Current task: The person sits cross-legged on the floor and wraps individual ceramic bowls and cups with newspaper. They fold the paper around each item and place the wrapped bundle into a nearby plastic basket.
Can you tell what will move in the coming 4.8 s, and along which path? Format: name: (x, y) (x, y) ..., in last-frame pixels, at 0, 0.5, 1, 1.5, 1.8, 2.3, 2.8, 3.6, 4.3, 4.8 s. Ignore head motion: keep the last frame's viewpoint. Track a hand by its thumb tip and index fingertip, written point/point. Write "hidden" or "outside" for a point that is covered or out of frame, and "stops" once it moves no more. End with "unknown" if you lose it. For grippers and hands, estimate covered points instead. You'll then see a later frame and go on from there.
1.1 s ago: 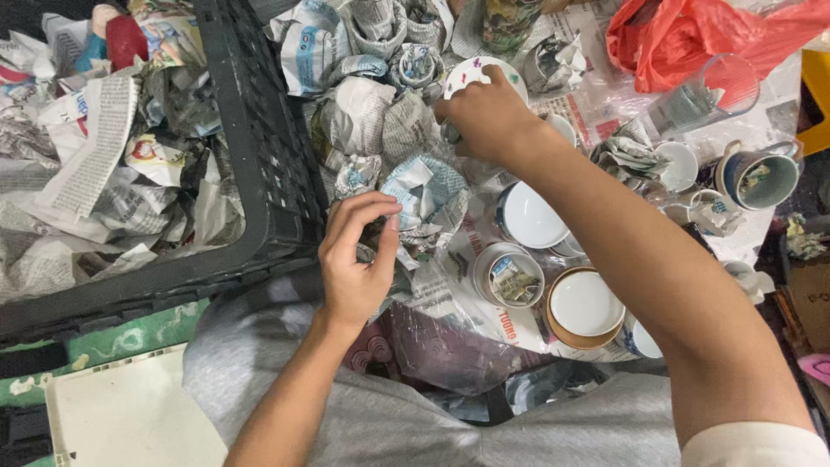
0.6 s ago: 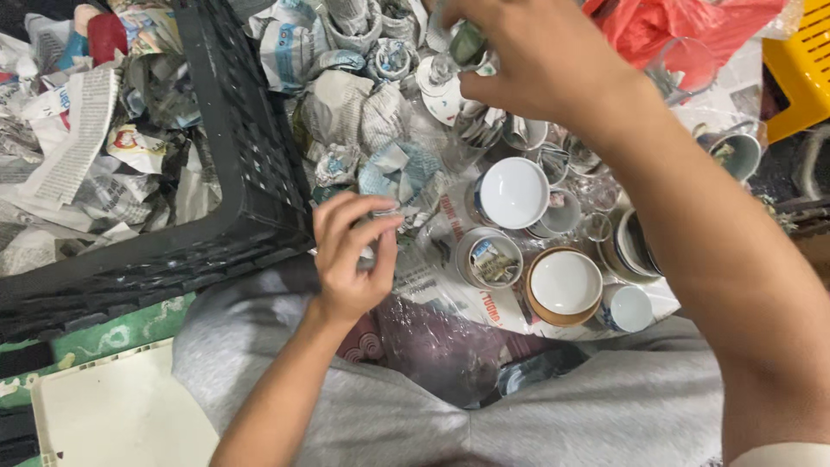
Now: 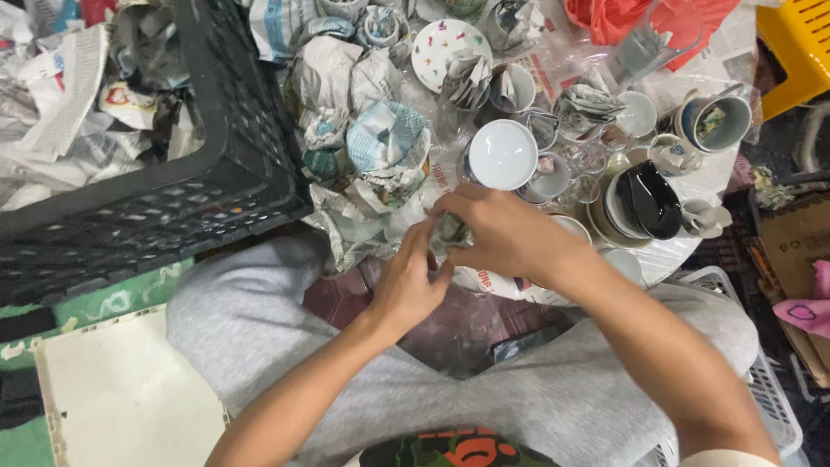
green-tinted newspaper piece: (450, 230) (451, 254) (516, 318) (439, 375) (382, 323) (377, 292) (372, 320) (368, 312) (368, 303) (371, 321)
small clear glass: (441, 246) (439, 257) (453, 270) stops
crumpled gray newspaper bundle: (353, 223) (353, 223) (353, 223) (364, 221) (367, 231) (375, 226) (374, 238) (364, 232) (365, 237) (366, 248)
left hand: (449, 266)/(430, 217) (445, 267)/(434, 240) (458, 336)/(449, 301) (368, 289)/(342, 253) (361, 264)/(352, 249) (353, 278)/(373, 238) (354, 270)/(371, 246) (341, 229)/(348, 226) (343, 233)/(340, 228) (343, 242)/(332, 238)
right hand: (456, 265)/(439, 215) (458, 249)/(451, 231) (536, 338)/(536, 307) (443, 385)/(447, 362) (383, 327)/(388, 308) (384, 293)/(388, 274) (382, 313)/(386, 300) (378, 307)/(381, 294) (380, 301)/(383, 289) (385, 315)/(389, 304)

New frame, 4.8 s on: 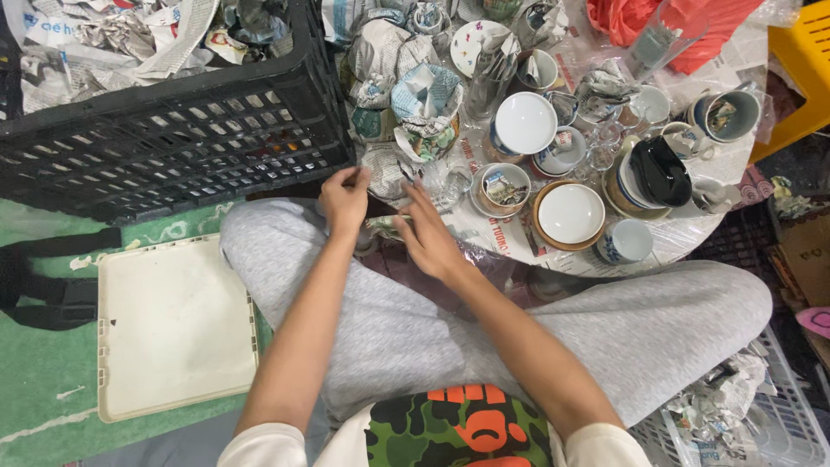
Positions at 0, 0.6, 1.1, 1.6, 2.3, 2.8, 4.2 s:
green-tinted newspaper piece: (384, 226) (487, 271) (482, 273) (497, 266) (499, 264) (483, 260) (434, 244)
left hand: (366, 168)/(356, 167) (468, 278)/(478, 242) (470, 278)/(477, 238) (474, 281)/(481, 243) (490, 310)/(484, 237) (455, 248)/(462, 243) (388, 212)/(393, 204)
right hand: (396, 220)/(400, 214) (509, 260)/(510, 245) (494, 267)/(494, 249) (517, 255)/(507, 245) (488, 268)/(500, 250) (514, 254)/(518, 240) (495, 272)/(502, 252)

